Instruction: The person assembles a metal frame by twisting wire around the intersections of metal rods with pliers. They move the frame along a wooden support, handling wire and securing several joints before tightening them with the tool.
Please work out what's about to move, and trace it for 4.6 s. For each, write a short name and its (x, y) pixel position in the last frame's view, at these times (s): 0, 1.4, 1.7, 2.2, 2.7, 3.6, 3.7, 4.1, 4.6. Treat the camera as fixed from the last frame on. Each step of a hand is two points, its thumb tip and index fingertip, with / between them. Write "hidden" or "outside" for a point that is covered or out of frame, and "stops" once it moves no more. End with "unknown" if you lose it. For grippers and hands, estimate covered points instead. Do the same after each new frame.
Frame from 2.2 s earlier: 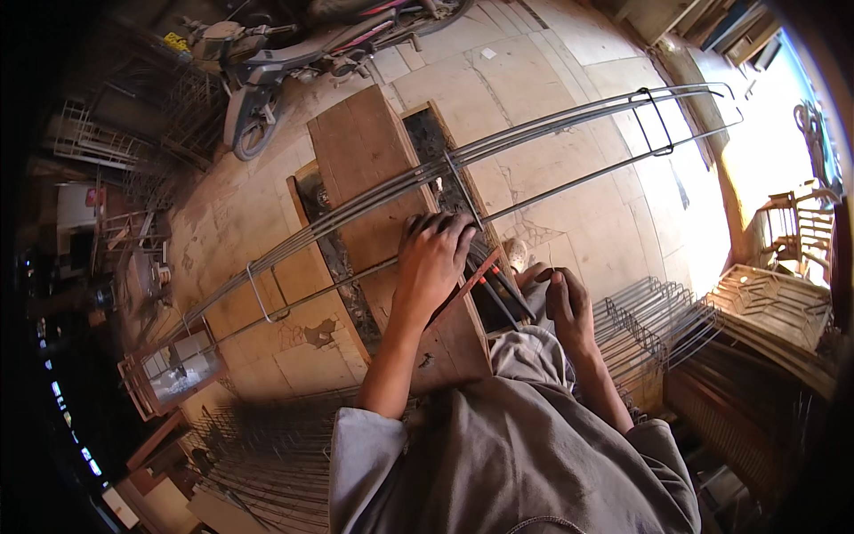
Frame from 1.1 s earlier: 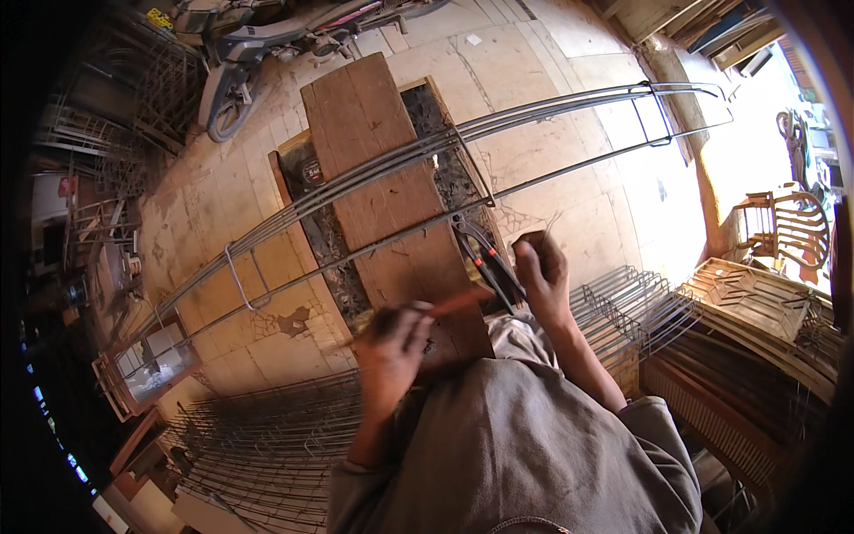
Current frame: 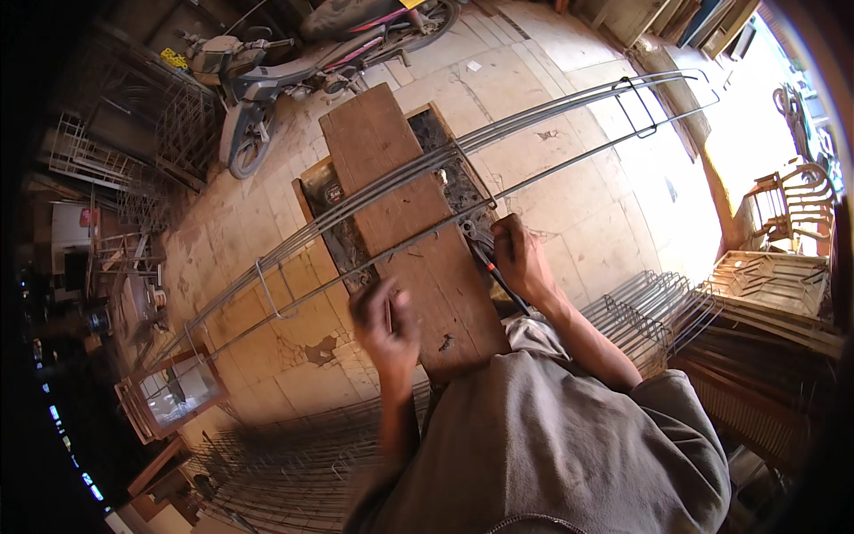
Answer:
piece of thin tie wire: (499, 218) (487, 202) (488, 200) (489, 200) (488, 201) (495, 199) stops
long steel rod frame with stirrups: (438, 184) (443, 173) (444, 172) (445, 172) (450, 171) (443, 176) stops
left hand: (404, 291)/(394, 278) (476, 186)/(463, 190) (479, 189)/(470, 190) (486, 195)/(477, 191) (483, 206)/(480, 194) (495, 209)/(490, 195) stops
right hand: (500, 234)/(500, 227) (495, 217)/(500, 205) (497, 215)/(499, 206) (494, 219)/(494, 210) (498, 217)/(497, 210) (507, 207)/(502, 208) (505, 205)/(498, 207) (516, 209)/(518, 207) (513, 211)/(519, 207)

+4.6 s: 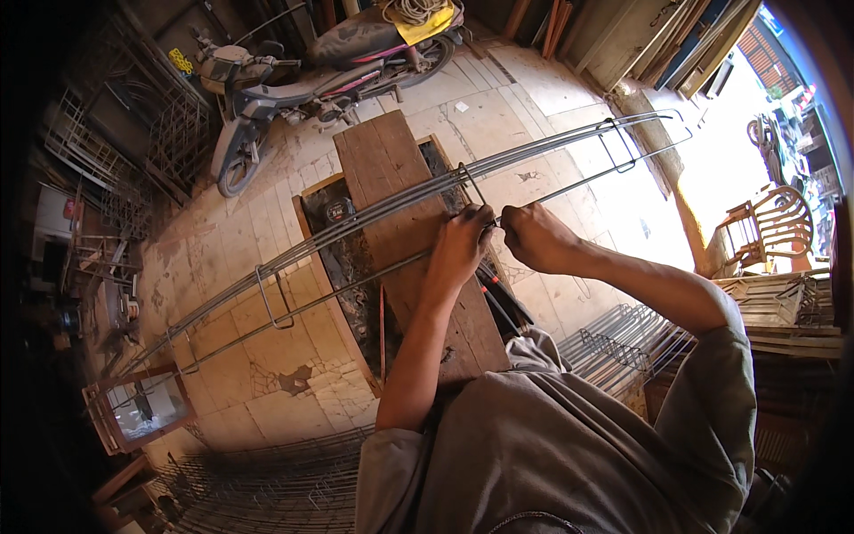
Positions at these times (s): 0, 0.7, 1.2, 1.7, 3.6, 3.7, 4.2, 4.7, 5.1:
right hand: (510, 234)/(515, 230) (506, 210)/(509, 201) (505, 209)/(512, 202) (504, 213)/(511, 210) (500, 205)/(515, 204) (492, 210)/(505, 207) (475, 231)/(484, 222) (477, 217)/(476, 207) (507, 228)/(506, 209)

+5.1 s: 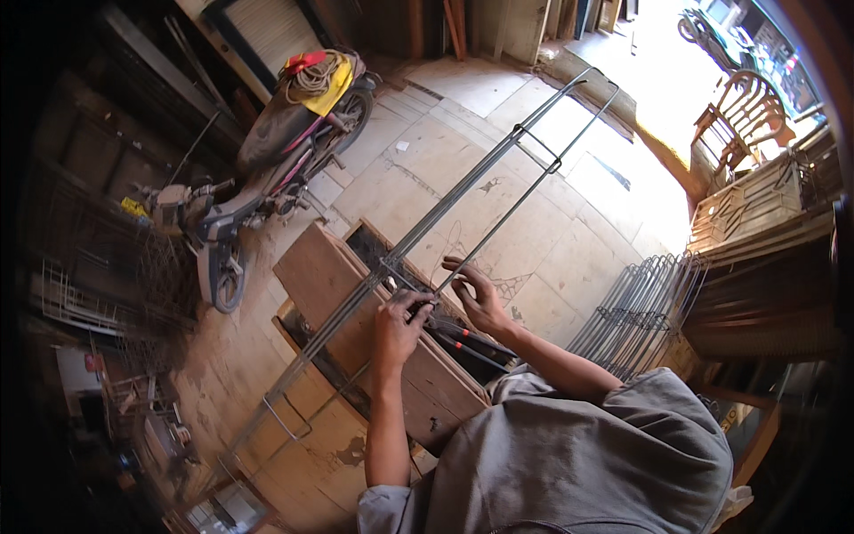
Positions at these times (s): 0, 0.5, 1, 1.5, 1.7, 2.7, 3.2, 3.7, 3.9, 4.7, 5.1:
piece of thin tie wire: (438, 291) (439, 290) (436, 294) (436, 295) (435, 297) (420, 307) (434, 293) (431, 296) (432, 298) (420, 294) (424, 295)
long steel rod frame with stirrups: (391, 287) (392, 292) (386, 294) (386, 295) (386, 297) (380, 306) (383, 300) (382, 299) (384, 300) (394, 297) (387, 294)
left hand: (430, 305)/(428, 294) (436, 302)/(430, 287) (434, 301)/(425, 294) (435, 302)/(428, 294) (436, 302)/(427, 292) (435, 296)/(425, 294) (430, 290)/(426, 290) (428, 287)/(425, 289) (425, 284)/(423, 287) (423, 269)/(419, 258) (412, 300)/(414, 283)
right hand: (456, 286)/(449, 268) (441, 296)/(441, 294) (446, 298)/(445, 293) (450, 303)/(445, 297) (453, 309)/(446, 299) (413, 304)/(391, 301) (413, 278)/(399, 269) (442, 293)/(442, 285) (447, 292)/(444, 287) (452, 304)/(436, 303) (452, 291)/(433, 292)

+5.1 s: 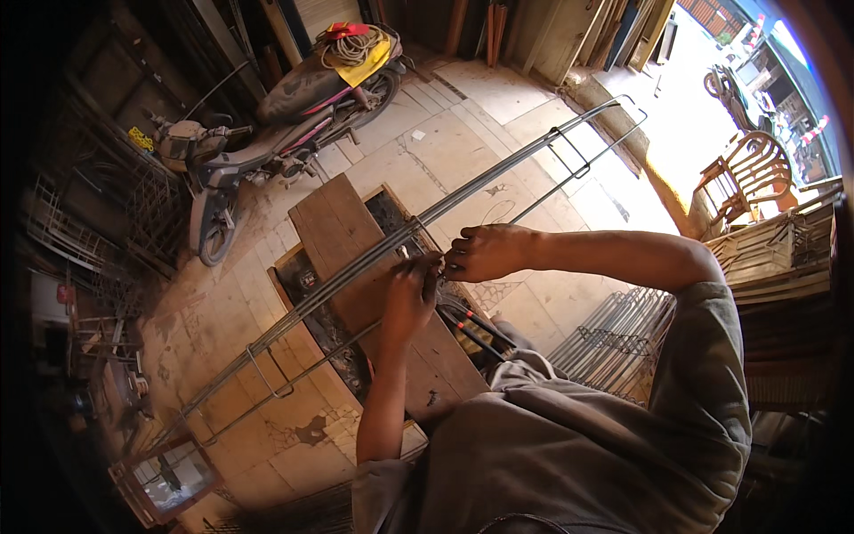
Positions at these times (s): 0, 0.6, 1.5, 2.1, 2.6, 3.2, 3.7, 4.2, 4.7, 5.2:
pliers with black and orange handles: (466, 320) (466, 320) (461, 319) (531, 337) (496, 267) (484, 258) (484, 262) (503, 245) (486, 246) (508, 229)
piece of thin tie wire: (446, 264) (450, 269) (455, 273) (455, 273) (455, 273) (455, 274) (457, 272) (459, 265) (462, 261) (465, 257)
left hand: (429, 269)/(435, 252) (439, 276)/(443, 249) (447, 272)/(439, 278) (453, 269)/(448, 275) (446, 264)/(440, 267) (466, 277)/(446, 271) (470, 280)/(449, 270) (521, 246)/(504, 234) (473, 238)/(458, 216) (534, 235)/(504, 212)
right hand: (469, 267)/(451, 266) (459, 280)/(460, 269) (490, 356)/(487, 340) (566, 353)/(571, 345) (548, 285)/(554, 273) (528, 266)/(543, 254) (532, 275)/(538, 252) (528, 247)/(533, 219) (541, 235)/(507, 215) (512, 234)/(546, 213)

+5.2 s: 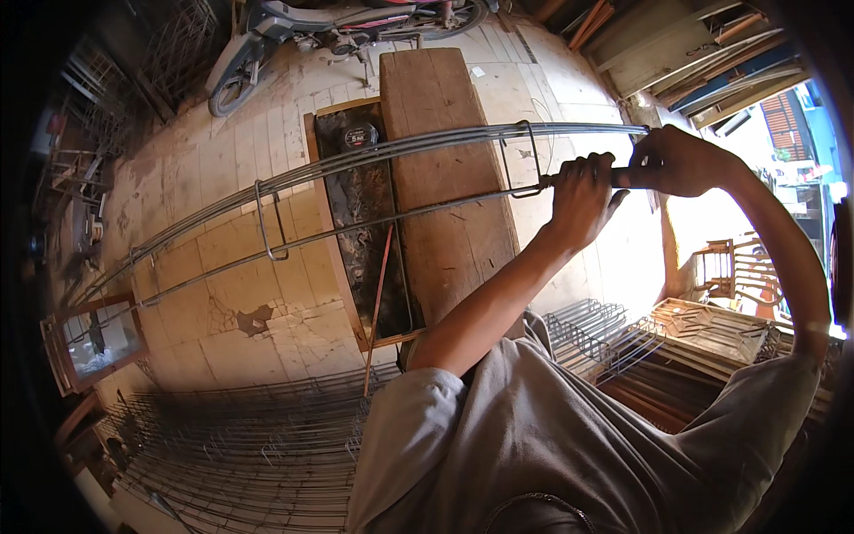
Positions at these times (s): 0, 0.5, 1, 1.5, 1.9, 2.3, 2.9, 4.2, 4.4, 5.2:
pliers with black and orange handles: (607, 179) (602, 182) (597, 185) (603, 202) (595, 185) (601, 191) (601, 190) (598, 199) (607, 202) (605, 214)
left hand: (620, 196)/(609, 162) (615, 197)/(605, 177) (611, 225)/(611, 162) (597, 214)/(597, 193) (571, 157)/(562, 137) (538, 199)/(520, 188) (533, 199)/(524, 181) (572, 226)/(572, 165) (600, 212)/(607, 187) (602, 220)/(613, 195)
right hand: (625, 182)/(649, 182) (641, 183)/(619, 169) (631, 201)/(633, 176) (632, 213)/(621, 190) (633, 209)/(633, 176) (634, 212)/(630, 195) (634, 203)/(627, 179) (636, 215)/(643, 211) (636, 219)/(639, 206) (636, 229)/(635, 226)

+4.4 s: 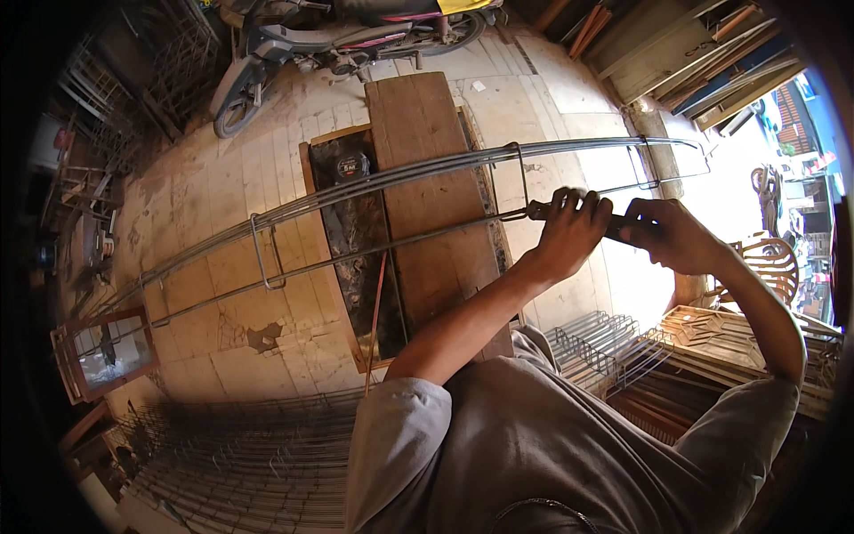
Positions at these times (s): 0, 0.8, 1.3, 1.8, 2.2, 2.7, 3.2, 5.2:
pliers with black and orange handles: (598, 222) (595, 234) (598, 250) (601, 245) (588, 246) (580, 260) (588, 252) (514, 292)
left hand: (593, 231)/(598, 205) (595, 239)/(605, 213) (585, 242)/(600, 225) (586, 240)/(599, 221) (572, 243)/(570, 217) (562, 210)/(552, 215) (563, 278)/(565, 269) (487, 323)/(484, 325)
right hand: (628, 238)/(631, 224) (626, 249)/(628, 245) (635, 243)/(620, 269) (634, 274)/(624, 237) (619, 266)/(607, 266) (600, 300)/(581, 287) (614, 274)/(600, 274) (509, 313)/(515, 298)

